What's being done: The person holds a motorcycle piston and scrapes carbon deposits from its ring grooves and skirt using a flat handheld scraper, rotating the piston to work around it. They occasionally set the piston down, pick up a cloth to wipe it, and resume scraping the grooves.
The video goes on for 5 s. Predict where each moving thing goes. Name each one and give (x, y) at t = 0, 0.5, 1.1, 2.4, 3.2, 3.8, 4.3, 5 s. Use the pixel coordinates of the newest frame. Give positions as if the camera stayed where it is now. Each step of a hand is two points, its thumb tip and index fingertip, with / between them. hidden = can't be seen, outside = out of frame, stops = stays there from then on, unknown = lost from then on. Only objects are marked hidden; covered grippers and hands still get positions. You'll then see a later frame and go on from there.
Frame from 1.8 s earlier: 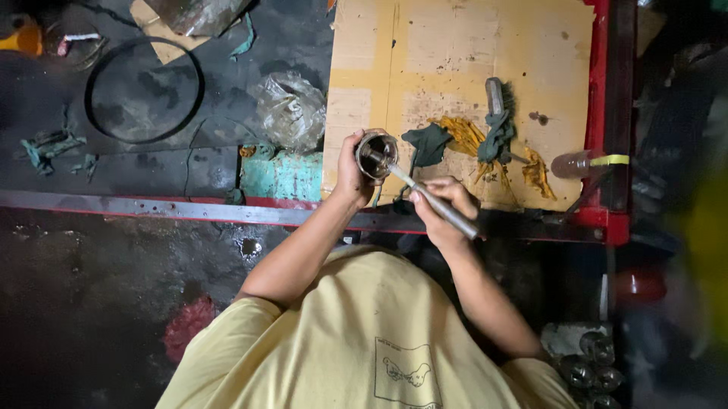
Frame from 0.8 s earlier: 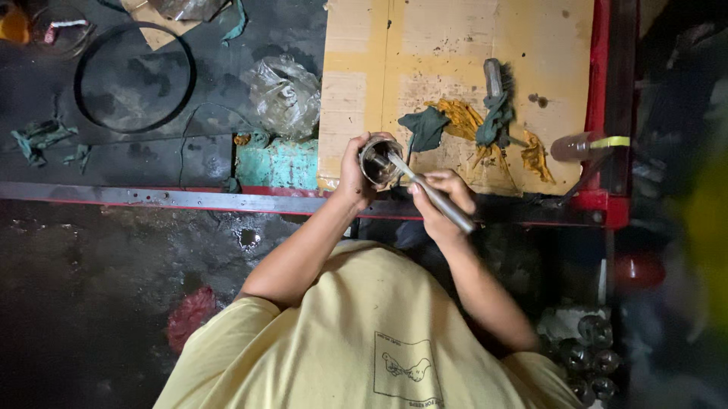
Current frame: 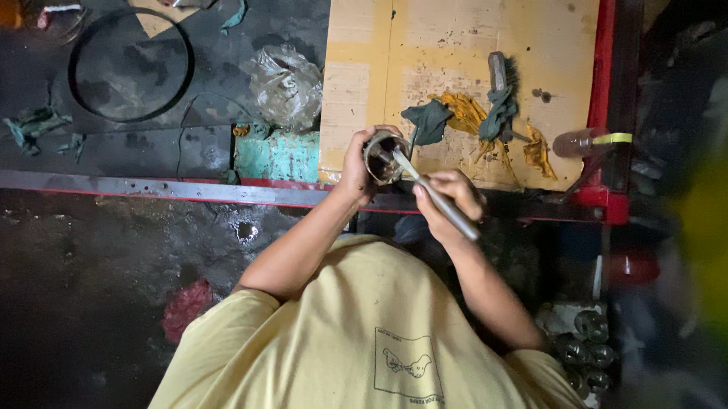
metal motorcycle piston: (386, 157) (384, 152) (383, 157) (386, 161) (374, 171) (405, 183) (430, 163) (440, 156)
flat scraper with round handle: (436, 197) (434, 210) (425, 211) (423, 213) (416, 211) (450, 221) (476, 209) (503, 198)
left hand: (369, 126)/(397, 135) (364, 123)/(392, 129) (367, 129)/(394, 136) (376, 135)/(402, 144) (360, 150)/(384, 145) (400, 154)/(433, 164) (419, 134)/(443, 140) (428, 127)/(450, 131)
right hand: (418, 186)/(436, 188) (415, 196)/(438, 199) (406, 198)/(424, 198) (400, 203)/(405, 200) (397, 212)/(412, 202) (428, 218)/(443, 213) (453, 198)/(468, 199) (477, 189)/(495, 191)

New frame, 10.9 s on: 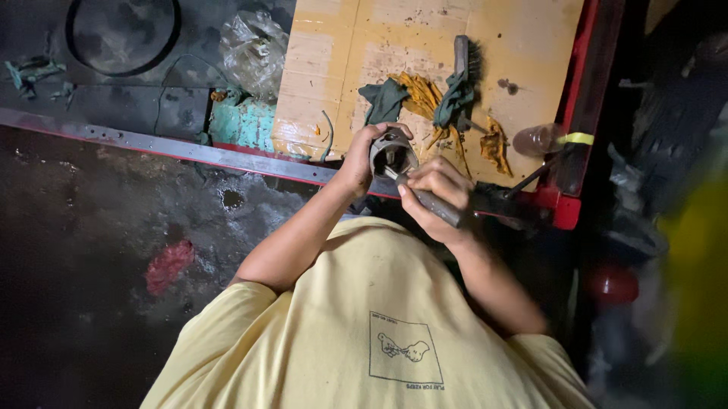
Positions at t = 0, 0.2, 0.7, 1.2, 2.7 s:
flat scraper with round handle: (423, 195) (427, 197) (423, 199) (438, 196) (428, 212)
right hand: (402, 185)/(417, 187) (406, 187)/(421, 189) (400, 189)/(416, 191) (412, 182)/(429, 187) (407, 201)/(420, 205)

